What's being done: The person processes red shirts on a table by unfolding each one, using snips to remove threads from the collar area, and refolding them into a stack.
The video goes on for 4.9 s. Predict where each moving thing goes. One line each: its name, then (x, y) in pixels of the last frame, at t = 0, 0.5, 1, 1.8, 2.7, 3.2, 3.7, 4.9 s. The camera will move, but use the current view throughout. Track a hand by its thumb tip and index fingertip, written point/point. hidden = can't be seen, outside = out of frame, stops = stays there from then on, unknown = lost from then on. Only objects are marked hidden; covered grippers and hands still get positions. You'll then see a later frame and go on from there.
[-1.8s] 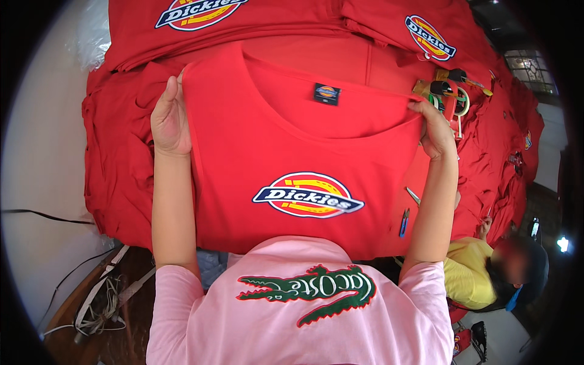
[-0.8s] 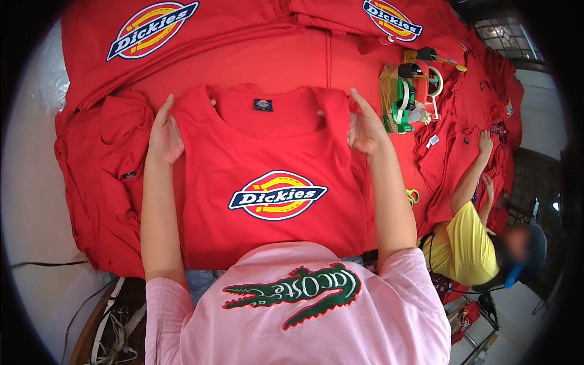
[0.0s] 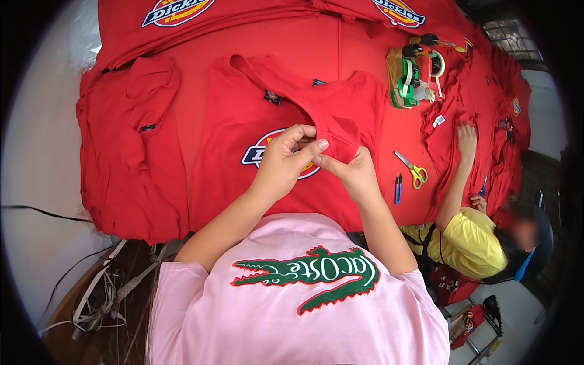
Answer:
red Dickies tank top: (287, 151) (294, 169) (295, 173) (290, 167) (287, 165) (294, 166) (292, 174) (288, 174)
blue thread snips: (398, 189) (398, 189) (398, 189) (398, 189) (398, 189) (399, 183) (381, 165) (337, 169)
left hand: (320, 145)/(324, 138) (318, 172)/(320, 165) (311, 156)/(322, 151) (304, 158)/(317, 152) (296, 144)/(304, 153) (307, 146)/(319, 141) (315, 156)/(318, 148) (311, 151)/(313, 137)
right hand: (320, 154)/(315, 142) (338, 163)/(331, 152) (337, 155)/(327, 146) (314, 160)/(318, 154) (312, 148)/(312, 142) (393, 178)/(407, 171) (383, 160)/(381, 150) (324, 166)/(331, 161)

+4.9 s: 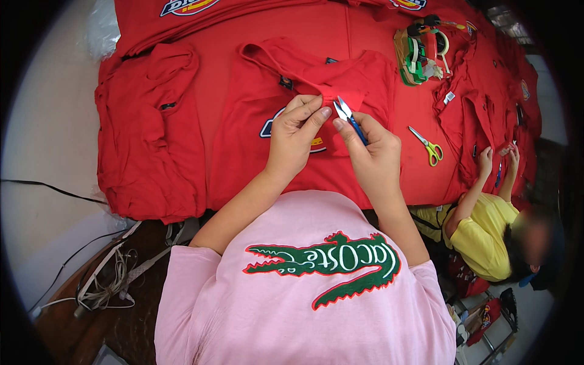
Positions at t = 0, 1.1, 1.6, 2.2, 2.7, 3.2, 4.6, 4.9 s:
blue thread snips: (351, 120) (351, 113) (350, 115) (370, 102) (364, 152) (341, 108) (410, 137) (413, 144)
left hand: (327, 112)/(328, 100) (326, 113)/(329, 100) (326, 113)/(329, 98) (323, 114)/(327, 98) (320, 111)/(322, 97) (321, 110)/(321, 98) (220, 128)/(219, 123) (224, 129)/(221, 131)
right hand: (340, 122)/(346, 121) (345, 116)/(353, 111) (343, 118)/(348, 114) (356, 104)/(360, 99) (343, 159)/(337, 157) (336, 114)/(344, 104) (408, 136)/(414, 133) (365, 116)/(373, 118)

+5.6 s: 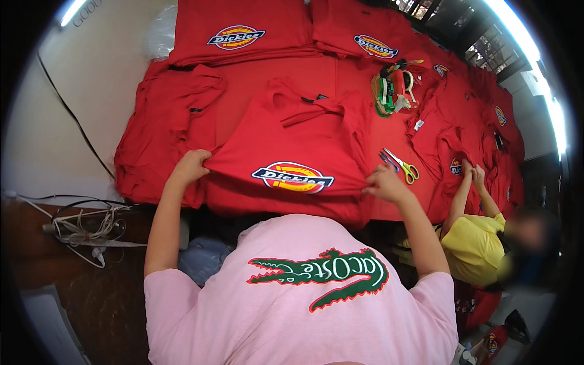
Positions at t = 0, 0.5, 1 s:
red Dickies tank top: (294, 172) (307, 254) (342, 301)
left hand: (206, 172)/(207, 160) (146, 219)/(131, 215) (164, 282)/(153, 272)
right hand: (367, 191)/(375, 186) (426, 273)/(429, 260) (478, 276)/(484, 266)

